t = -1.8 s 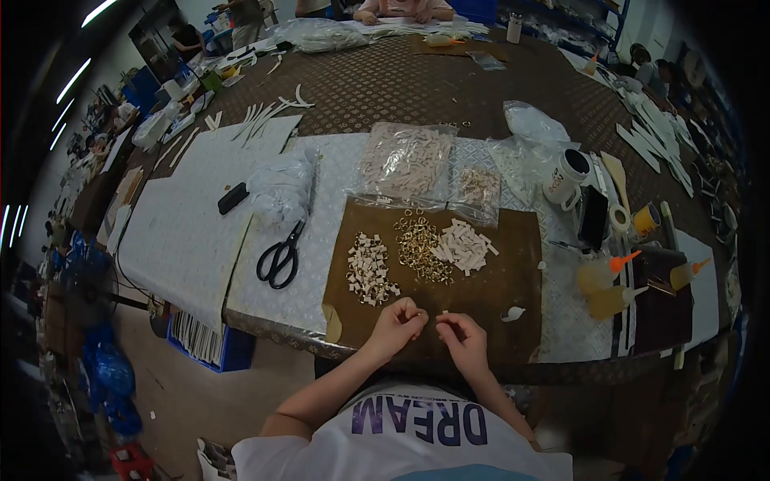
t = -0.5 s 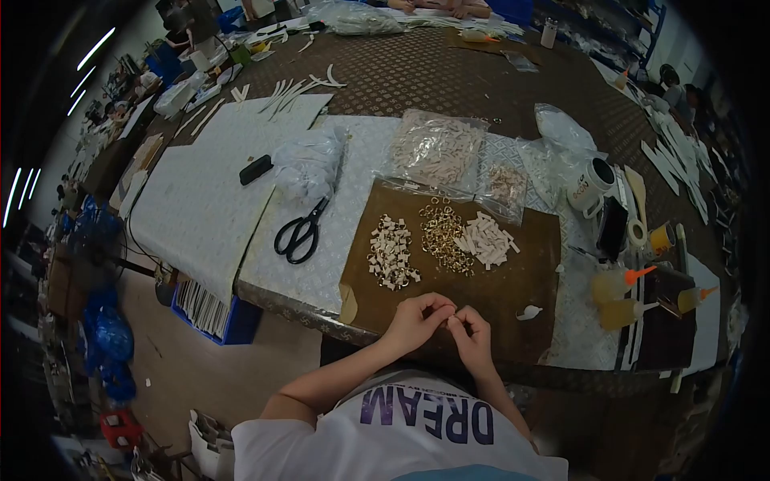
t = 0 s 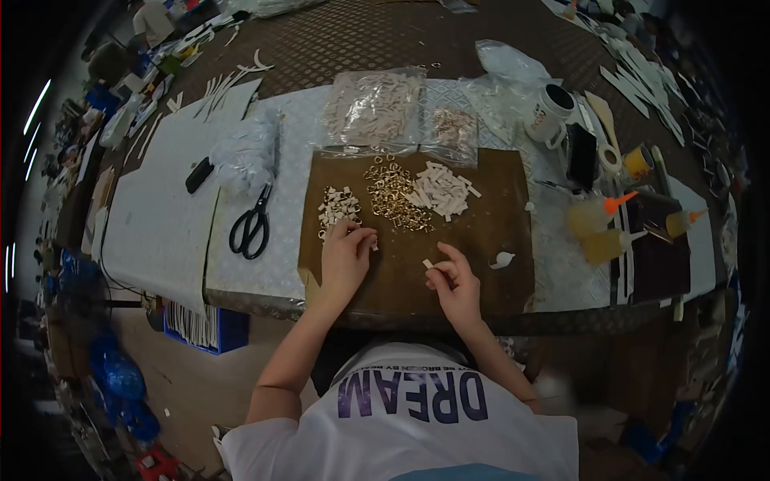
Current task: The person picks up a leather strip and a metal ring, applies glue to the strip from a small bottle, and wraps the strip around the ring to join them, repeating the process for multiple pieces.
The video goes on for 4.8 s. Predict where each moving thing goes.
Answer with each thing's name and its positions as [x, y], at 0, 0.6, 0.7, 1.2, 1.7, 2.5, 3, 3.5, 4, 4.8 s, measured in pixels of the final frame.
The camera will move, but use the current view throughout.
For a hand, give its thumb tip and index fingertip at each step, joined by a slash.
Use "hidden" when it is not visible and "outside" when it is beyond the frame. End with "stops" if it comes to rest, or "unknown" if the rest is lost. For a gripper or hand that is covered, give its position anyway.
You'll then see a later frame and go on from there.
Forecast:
small white glue bottle: [503, 260] [503, 260] [503, 260] [503, 260] [503, 260] [503, 260] [503, 260] [503, 260] [459, 286] [453, 293]
small cream leather strip: [427, 263] [432, 259] [431, 255] [421, 262] [415, 277] [422, 287] [428, 287] [423, 273] [421, 280] [423, 287]
small gold metal ring: hidden hidden [384, 209] [417, 262] [410, 276] [420, 283] [425, 286] [422, 271] [422, 276] [422, 282]
left hand: [371, 236]/[370, 231] [381, 214]/[377, 208] [380, 212]/[377, 207] [412, 268]/[416, 257] [415, 287]/[422, 273] [414, 286]/[419, 279] [418, 292]/[423, 283] [414, 274]/[418, 265] [413, 279]/[416, 270] [417, 289]/[419, 278]
right hand: [434, 270]/[431, 263] [439, 265]/[437, 258] [439, 262]/[437, 257] [428, 263]/[422, 259] [427, 276]/[420, 276] [428, 289]/[428, 285] [439, 292]/[437, 288] [496, 275]/[522, 258] [458, 298]/[465, 272] [452, 304]/[455, 281]

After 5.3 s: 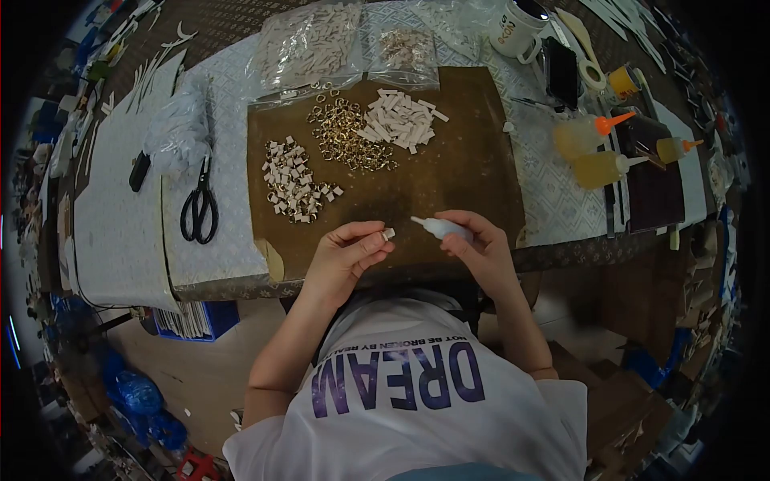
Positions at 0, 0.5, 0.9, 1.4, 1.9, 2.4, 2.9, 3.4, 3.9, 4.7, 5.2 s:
small white glue bottle: [444, 228] [448, 230] [431, 237] [429, 236] [432, 233] [481, 187] [497, 184] [484, 187] stops
left hand: [374, 237]/[379, 225] [377, 233]/[379, 221] [379, 235]/[381, 223] [378, 235]/[380, 223] [372, 231]/[377, 219] [377, 232]/[378, 221] [382, 234]/[381, 225] [376, 233]/[356, 236] [338, 234]/[318, 245] [337, 235]/[315, 251] [336, 236]/[314, 253]
right hand: [448, 238]/[442, 216] [448, 243]/[452, 213] [432, 250]/[433, 222] [432, 250]/[431, 222] [432, 247]/[431, 220] [478, 201]/[481, 179] [482, 193]/[493, 170] [477, 199]/[501, 185] [403, 150]/[410, 141] [385, 125]/[387, 121] [405, 126]/[400, 112]

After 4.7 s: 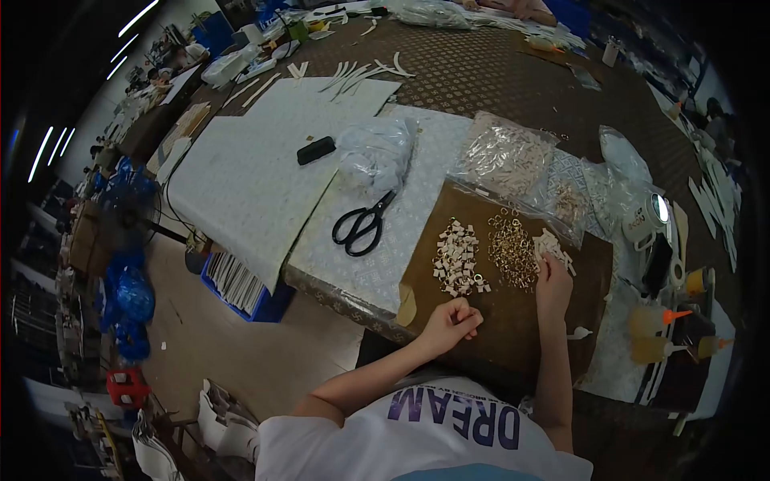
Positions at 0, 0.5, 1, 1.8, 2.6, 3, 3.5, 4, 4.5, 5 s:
small cream leather strip: hidden hidden [505, 324] hidden [527, 333] [538, 326] [522, 331] [518, 338] [518, 338] [519, 329]
small gold metal ring: hidden hidden hidden hidden hidden [521, 281] [522, 329] [518, 334] [518, 336] [519, 327]
left hand: [480, 319]/[458, 321] [480, 319]/[459, 322] [490, 322]/[474, 327] [503, 331]/[508, 327] [509, 275]/[509, 268] [516, 282]/[520, 277] [519, 329]/[530, 328] [513, 337]/[521, 331] [512, 340]/[518, 334] [513, 326]/[515, 319]
right hand: [544, 261]/[545, 258] [558, 269]/[559, 258] [513, 328]/[510, 320] [508, 336]/[506, 336] [533, 337]/[530, 332] [542, 330]/[540, 327] [528, 335]/[525, 329] [522, 340]/[523, 336] [520, 344]/[522, 342] [570, 354]/[584, 352]

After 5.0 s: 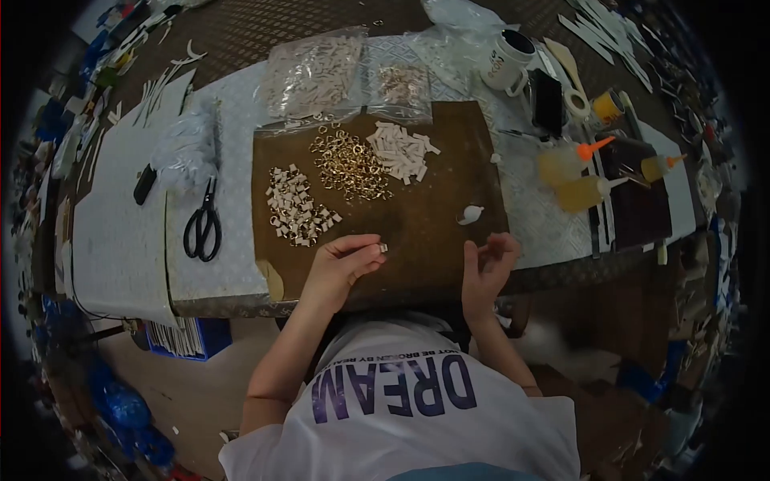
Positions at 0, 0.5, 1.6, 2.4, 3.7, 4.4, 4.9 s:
small white glue bottle: [472, 214] [464, 222] [420, 264] [472, 219] stops
left hand: [372, 248]/[375, 239] [375, 251]/[378, 242] [378, 265]/[379, 253] [372, 254]/[374, 246] [374, 257]/[370, 253] [368, 255]/[355, 257] [369, 255]/[349, 261]
right hand: [469, 244]/[486, 234] [456, 236]/[463, 213] [422, 277]/[419, 253] [470, 231]/[466, 210] [463, 221]/[472, 209] [469, 243]/[488, 232] [457, 242]/[458, 238]

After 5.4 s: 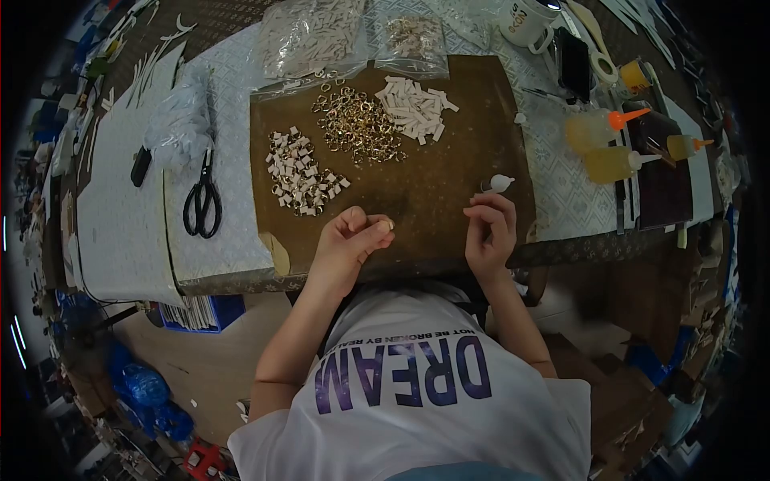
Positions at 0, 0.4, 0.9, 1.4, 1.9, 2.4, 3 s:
right hand: [477, 211]/[470, 211] [433, 214]/[429, 203] [394, 235]/[392, 222] [397, 222]/[396, 213] [410, 209]/[408, 197] [411, 215]/[407, 202] [411, 208]/[408, 200]

